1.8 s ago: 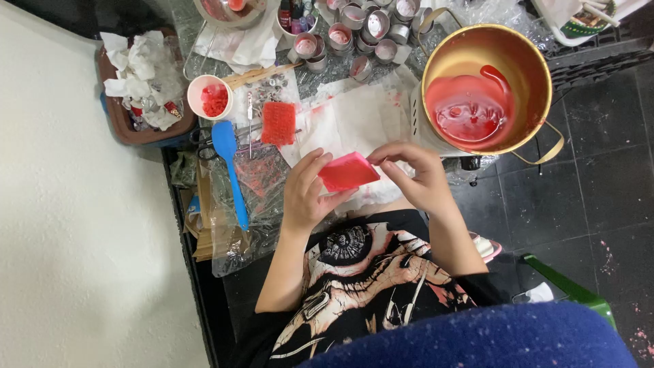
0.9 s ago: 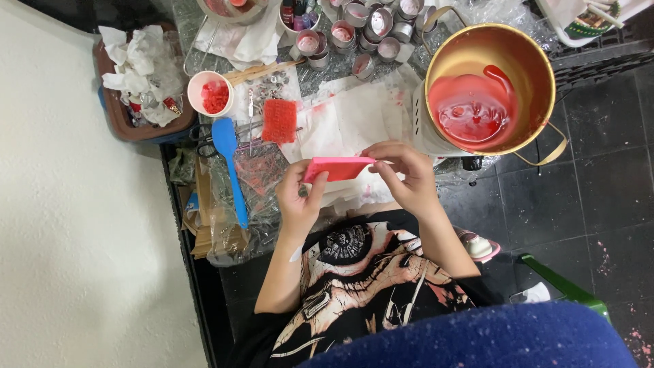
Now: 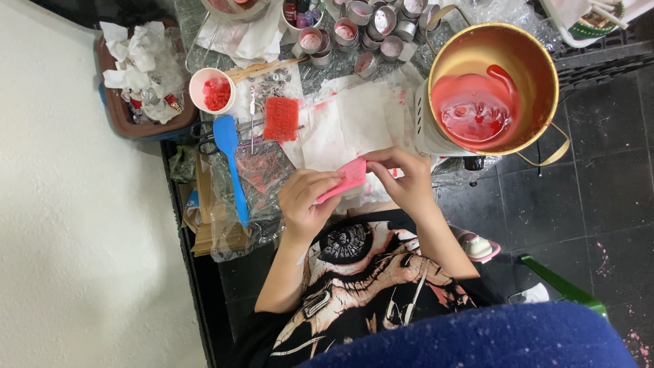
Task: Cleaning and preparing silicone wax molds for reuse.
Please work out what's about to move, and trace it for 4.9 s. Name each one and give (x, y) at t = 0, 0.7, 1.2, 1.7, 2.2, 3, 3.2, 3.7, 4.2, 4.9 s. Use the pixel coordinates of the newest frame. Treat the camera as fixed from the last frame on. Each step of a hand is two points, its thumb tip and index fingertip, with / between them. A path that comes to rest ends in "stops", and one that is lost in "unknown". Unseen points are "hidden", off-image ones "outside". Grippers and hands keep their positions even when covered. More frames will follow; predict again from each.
pink silicone mold with red wax: (343, 179) (345, 178) (347, 180) (346, 178) (347, 181) (342, 184) (343, 179) (343, 177) (403, 134) (466, 99)
left hand: (345, 186)/(336, 179) (340, 186)/(342, 174) (340, 188)/(342, 172) (341, 186)/(342, 173) (343, 187)/(347, 171) (346, 181)/(337, 166) (327, 172)/(333, 165) (324, 170)/(333, 162) (401, 165)/(402, 116) (452, 110)/(464, 96)
right hand: (370, 162)/(371, 157) (368, 170)/(370, 165) (368, 171)/(373, 167) (365, 175)/(369, 169) (366, 174)/(368, 165) (356, 173)/(354, 167) (361, 166)/(356, 161) (363, 164)/(360, 149) (420, 141)/(436, 130) (465, 118)/(486, 104)

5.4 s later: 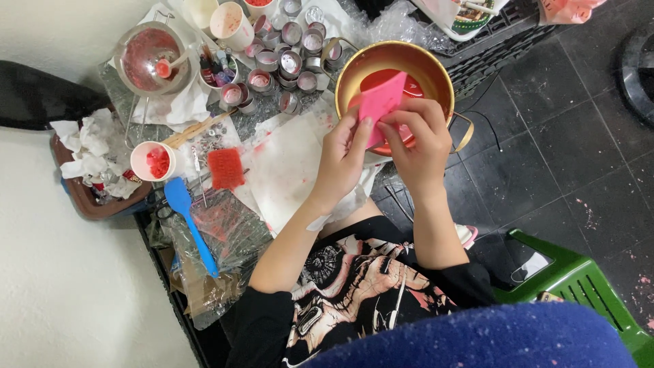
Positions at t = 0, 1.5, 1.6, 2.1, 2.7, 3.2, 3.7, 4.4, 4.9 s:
pink silicone mold with red wax: (380, 107) (383, 112) (385, 114) (378, 109) (377, 110) (383, 102) (374, 110) (615, 174) (509, 123)
left hand: (369, 121)/(378, 104) (376, 135)/(377, 121) (377, 138)/(380, 119) (369, 129)/(376, 115) (365, 129)/(376, 125) (377, 127)/(383, 129) (371, 130)/(367, 109) (332, 148)/(316, 118) (284, 168)/(275, 146)
right hand: (382, 124)/(392, 116) (383, 122)/(407, 96) (390, 123)/(411, 97) (416, 102)/(408, 91) (410, 109)/(417, 105) (383, 127)/(389, 119) (418, 111)/(409, 105) (489, 132)/(478, 121) (450, 126)/(438, 126)

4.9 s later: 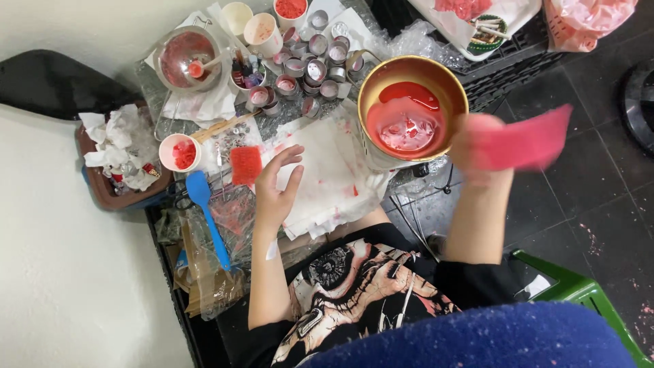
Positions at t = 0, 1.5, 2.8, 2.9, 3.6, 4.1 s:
pink silicone mold with red wax: (519, 141) (335, 214) (319, 194) (325, 180) (285, 187) (303, 166)
left hand: (302, 168)/(296, 147) (324, 254)/(329, 176) (282, 182)/(308, 175) (282, 185)/(311, 173) (271, 182)/(286, 160) (244, 194)/(261, 159)
right hand: (463, 140)/(451, 139) (336, 231)/(344, 175) (332, 191)/(327, 186) (337, 179)/(336, 173) (311, 185)/(308, 169) (318, 165)/(306, 155)

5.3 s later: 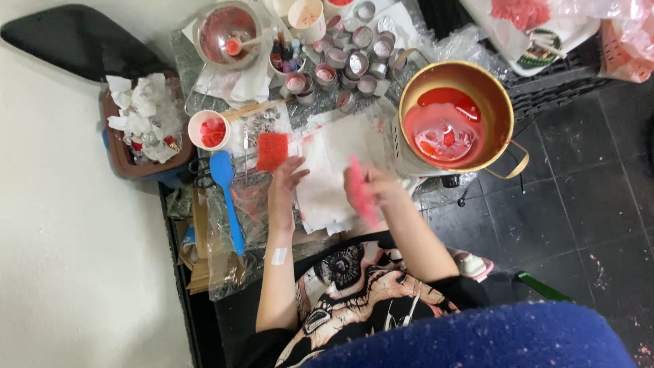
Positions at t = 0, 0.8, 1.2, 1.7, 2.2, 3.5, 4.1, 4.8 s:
pink silicone mold with red wax: (362, 193) (321, 175) (319, 169) (322, 172) (326, 164) (326, 161) stops
left hand: (279, 170)/(297, 158) (299, 174)/(305, 162) (311, 178)/(304, 163) (317, 177)/(308, 165) (308, 181)/(305, 170) (311, 181)/(305, 172) (310, 180)/(305, 173) (329, 177)/(305, 147)
right hand: (343, 193)/(340, 190) (325, 178)/(323, 169) (344, 161)/(337, 152) (340, 168)/(339, 156) (346, 169)/(336, 154) (345, 181)/(347, 171) (359, 170)/(363, 165) (440, 147)/(437, 131)

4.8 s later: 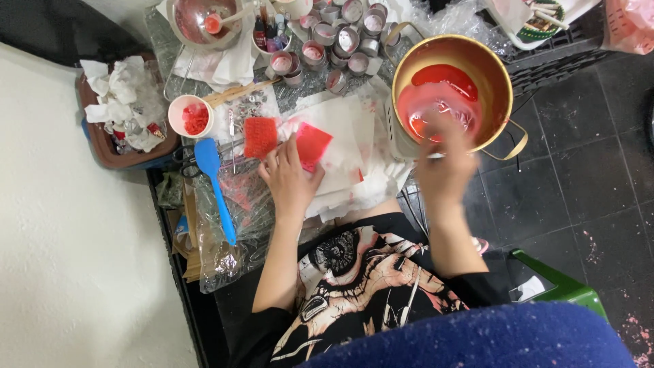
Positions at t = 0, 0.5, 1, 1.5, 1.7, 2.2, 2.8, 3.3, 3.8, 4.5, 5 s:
pink silicone mold with red wax: (311, 146) (311, 149) (314, 155) (315, 159) (315, 158) (304, 149) (298, 148) (301, 161) (306, 167) (309, 176) (308, 176)
left hand: (319, 165)/(291, 134) (317, 165)/(293, 139) (328, 176)/(285, 140) (316, 166)/(296, 144) (302, 155)/(303, 148) (286, 156)/(290, 146) (300, 162)/(290, 151) (308, 169)/(303, 155) (310, 166)/(308, 157) (316, 170)/(314, 163) (314, 167)/(312, 162)
right hand: (432, 132)/(429, 115) (341, 168)/(343, 145) (334, 155)/(333, 137) (326, 146)/(326, 140) (330, 143)/(325, 137) (324, 150)/(327, 128) (325, 157)/(324, 137) (328, 157)/(323, 151) (327, 156)/(320, 156) stops

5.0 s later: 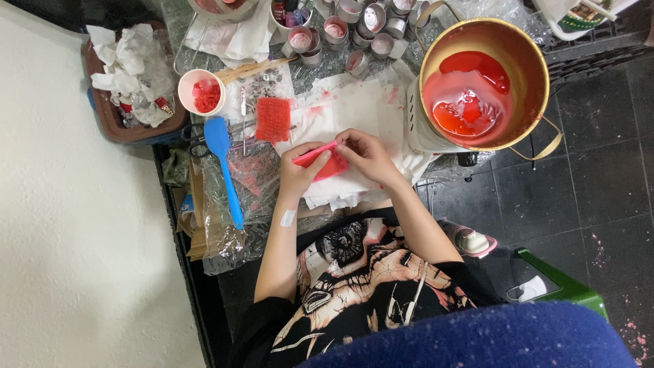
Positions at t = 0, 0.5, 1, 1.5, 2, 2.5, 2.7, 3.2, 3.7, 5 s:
pink silicone mold with red wax: (321, 162) (323, 163) (324, 163) (324, 163) (323, 158) (328, 140) (332, 138) (329, 132) (330, 133) (313, 135)
left hand: (328, 153)/(326, 147) (328, 155)/(326, 150) (328, 152)/(327, 151) (328, 152)/(326, 150) (323, 150)/(324, 146) (312, 144)/(305, 121) (319, 148)/(314, 131) (308, 142)/(310, 135) (311, 144)/(313, 137) (311, 145)/(302, 136)
right hand: (339, 145)/(336, 146) (341, 145)/(338, 149) (341, 144)/(339, 147) (342, 144)/(341, 146) (343, 140)/(338, 140) (342, 143)/(341, 120) (352, 133)/(353, 109) (349, 135)/(344, 121) (350, 133)/(344, 121) (329, 157)/(331, 143)

